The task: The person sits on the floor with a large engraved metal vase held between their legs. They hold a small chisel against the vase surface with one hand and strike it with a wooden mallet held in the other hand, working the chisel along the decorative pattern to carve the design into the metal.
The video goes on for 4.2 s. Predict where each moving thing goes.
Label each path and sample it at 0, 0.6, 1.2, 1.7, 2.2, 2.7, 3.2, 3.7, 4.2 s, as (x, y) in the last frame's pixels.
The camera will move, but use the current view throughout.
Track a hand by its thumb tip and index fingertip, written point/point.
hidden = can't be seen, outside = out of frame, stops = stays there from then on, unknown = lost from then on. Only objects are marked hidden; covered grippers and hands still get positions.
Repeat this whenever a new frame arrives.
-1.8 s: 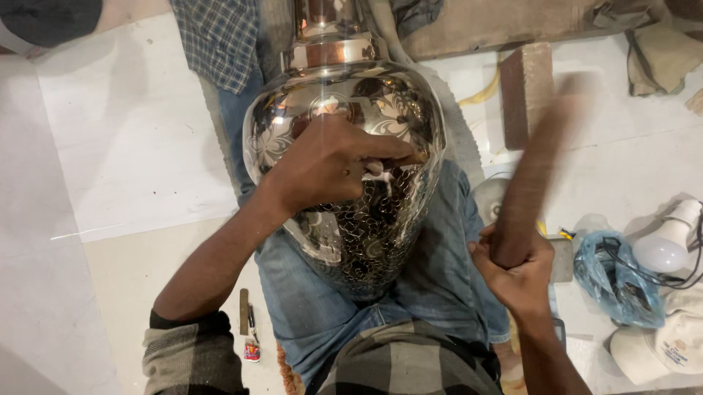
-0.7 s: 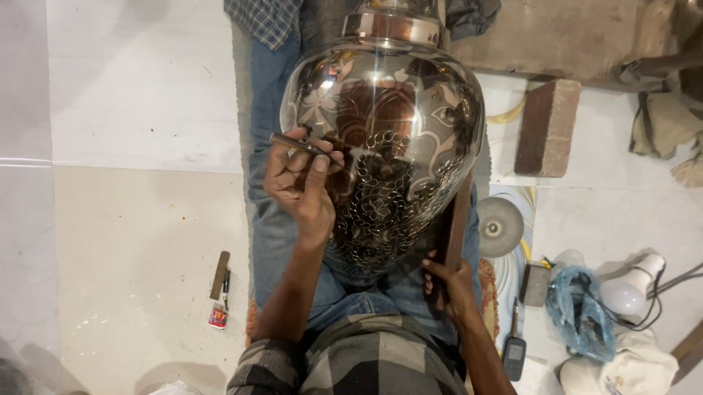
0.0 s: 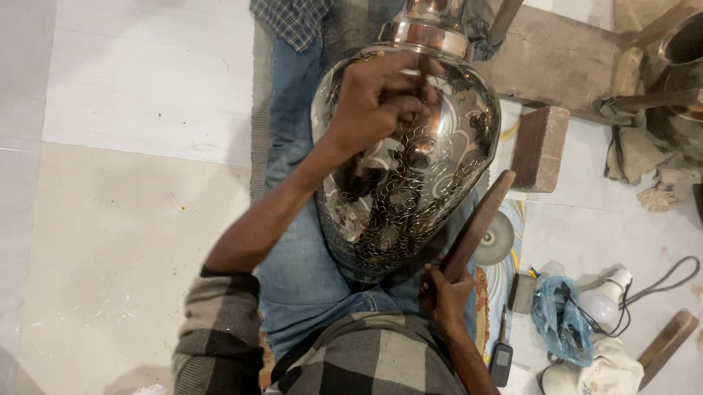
wooden mallet stick: (475, 230) (525, 155) (531, 139) (547, 180) (543, 174) (527, 164) (514, 154) (527, 55) (462, 25)
small metal chisel: (423, 90) (468, 102) (468, 124) (458, 123) (459, 127) (455, 132) (453, 117) (446, 96) (416, 84)
left hand: (423, 92)/(443, 63) (446, 106)/(486, 85) (430, 111)/(485, 115) (430, 115)/(479, 122) (428, 110)/(477, 121) (425, 107)/(461, 132) (425, 108)/(465, 110) (429, 110)/(461, 82) (401, 101)/(417, 73)
right hand: (431, 255)/(442, 248) (471, 222)/(487, 204) (496, 207)/(513, 200) (476, 221)/(492, 212) (481, 221)/(498, 212) (477, 221)/(496, 210) (500, 210)/(515, 201) (528, 157)/(539, 129) (559, 124)/(555, 97)

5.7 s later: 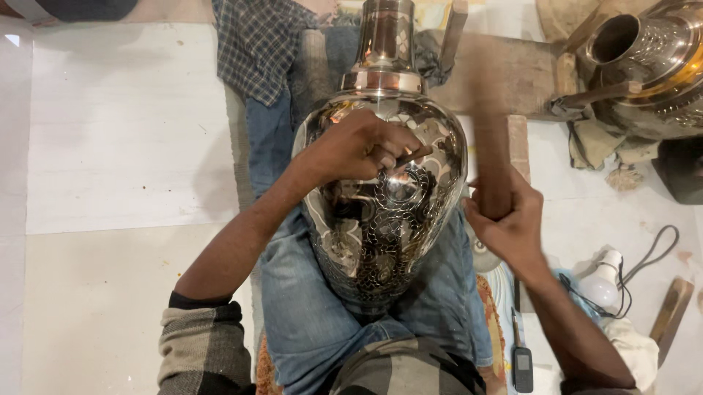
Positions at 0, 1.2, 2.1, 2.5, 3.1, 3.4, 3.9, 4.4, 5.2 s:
wooden mallet stick: (491, 132) (529, 194) (390, 99) (380, 92) (494, 145) (468, 109) (439, 131) (482, 178) (471, 150)
small metal chisel: (411, 157) (405, 169) (365, 143) (359, 134) (396, 152) (393, 157) (397, 159) (409, 173) (382, 159)
left hand: (388, 163)/(417, 148) (379, 162)/(413, 163) (362, 158)/(367, 133) (367, 150)/(366, 123) (378, 159)/(407, 130) (385, 157)/(401, 147) (392, 163)/(411, 145) (379, 166)/(418, 167) (373, 166)/(397, 151)
right hand: (468, 204)/(481, 185) (460, 245)/(473, 231) (487, 152)/(491, 123) (469, 159)/(467, 132) (463, 215)/(473, 194) (484, 194)/(488, 172) (467, 201)/(474, 177) (465, 236)/(479, 227) (479, 225)/(490, 209)

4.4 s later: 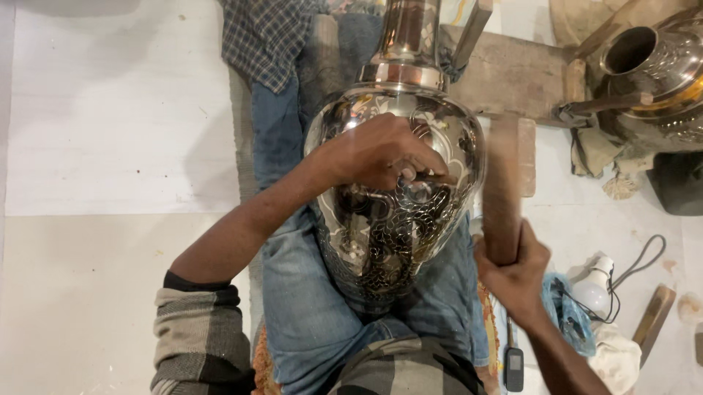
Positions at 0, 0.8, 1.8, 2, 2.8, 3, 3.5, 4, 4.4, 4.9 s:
wooden mallet stick: (502, 187) (493, 158) (402, 143) (404, 119) (454, 141) (449, 139) (478, 138) (472, 195) (480, 212) (436, 148)
small metal chisel: (433, 179) (407, 163) (375, 171) (375, 146) (408, 164) (407, 165) (416, 173) (420, 183) (419, 189) (399, 179)
left hand: (401, 169)/(443, 173) (395, 169)/(423, 156) (369, 174)/(382, 158) (381, 161)/(379, 137) (390, 165)/(418, 151) (400, 159)/(415, 158) (390, 181)/(420, 163) (386, 181)/(394, 181) (388, 182)/(424, 183) (384, 187)/(402, 160)
right hand: (481, 243)/(496, 235) (496, 233)/(508, 218) (506, 176)/(511, 144) (479, 197)/(475, 167) (519, 210)/(518, 179) (508, 212)/(496, 161) (491, 210)/(506, 193) (470, 251)/(485, 242) (474, 260)/(486, 241) (500, 220)/(508, 192)

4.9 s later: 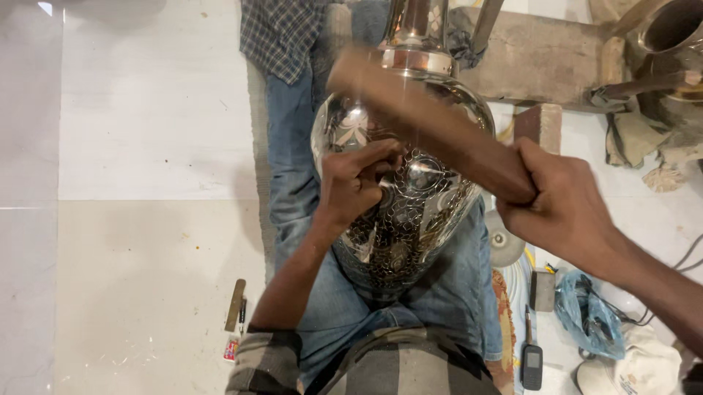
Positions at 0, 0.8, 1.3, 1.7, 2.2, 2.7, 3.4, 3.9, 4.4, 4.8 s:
wooden mallet stick: (434, 126) (385, 141) (456, 138) (420, 118) (426, 104) (444, 170) (503, 189) (406, 142) (392, 118) (401, 146)
small metal chisel: (395, 160) (372, 173) (404, 152) (401, 154) (407, 161) (402, 173) (417, 184) (390, 169) (392, 160) (388, 172)
left hand: (381, 169)/(398, 140) (366, 153)/(365, 141) (382, 145)/(401, 126) (379, 148)/(405, 138) (388, 169)/(413, 144) (394, 172)/(428, 163) (390, 176)/(429, 179) (375, 167)/(396, 148) (379, 158)/(394, 148) (371, 167)/(393, 143)
right hand: (502, 204)/(512, 173) (510, 173)/(502, 144) (443, 235)/(455, 206) (512, 177)/(505, 138) (485, 195)/(497, 169) (472, 222)/(484, 206) (468, 241)/(483, 227) (489, 204)/(498, 174) (478, 182)/(477, 154) (492, 185)/(497, 152)

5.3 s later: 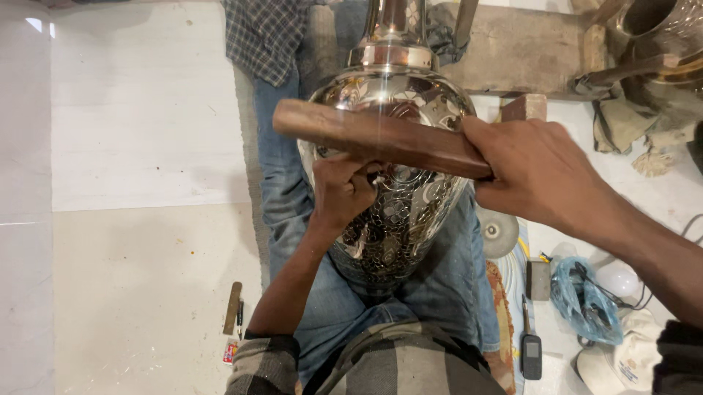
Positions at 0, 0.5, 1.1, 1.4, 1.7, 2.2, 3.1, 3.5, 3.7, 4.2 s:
wooden mallet stick: (382, 139) (387, 156) (395, 147) (369, 132) (345, 112) (375, 141) (383, 87) (370, 146) (373, 146) (351, 121)
small metal chisel: (377, 170) (375, 171) (373, 173) (368, 163) (368, 158) (376, 172) (372, 166) (380, 176) (380, 178) (375, 168)
left hand: (360, 160)/(383, 149) (364, 181)/(381, 168) (360, 162)/(381, 155) (357, 162)/(370, 148) (355, 164)/(367, 144) (362, 165)/(380, 153) (361, 171)/(367, 153) (363, 174)/(382, 154) (365, 177)/(388, 160) (365, 177)/(374, 157)
right hand: (477, 182)/(481, 149) (467, 201)/(474, 170) (493, 187)/(491, 156) (484, 167)/(481, 141) (467, 163)/(461, 134) (483, 177)/(477, 139) (467, 173)/(471, 142) (471, 179)/(469, 143) (473, 188)/(478, 154) (467, 180)/(463, 159)

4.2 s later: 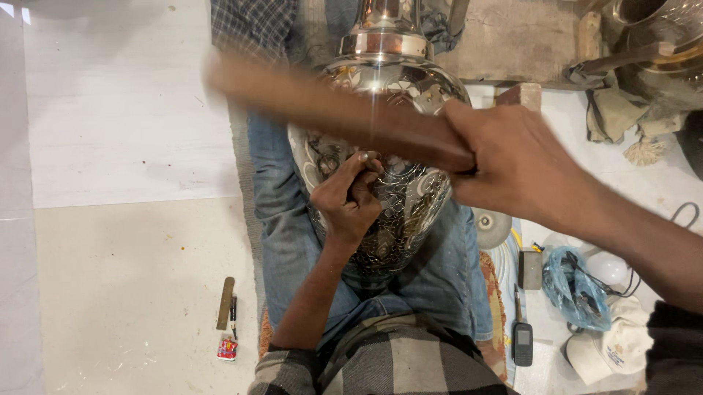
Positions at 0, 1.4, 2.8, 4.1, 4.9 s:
wooden mallet stick: (343, 112) (457, 235) (497, 139) (528, 188) (447, 206)
small metal chisel: (368, 161) (288, 160) (437, 167) (443, 185) (428, 192)
left hand: (358, 170)/(367, 150) (303, 169)/(289, 149) (407, 185)/(442, 153) (405, 177)/(455, 175) (397, 178)/(445, 187)
right hand: (462, 173)/(458, 152) (417, 271)/(429, 262) (489, 206)/(507, 193) (459, 240)/(469, 234) (445, 246)/(461, 246)

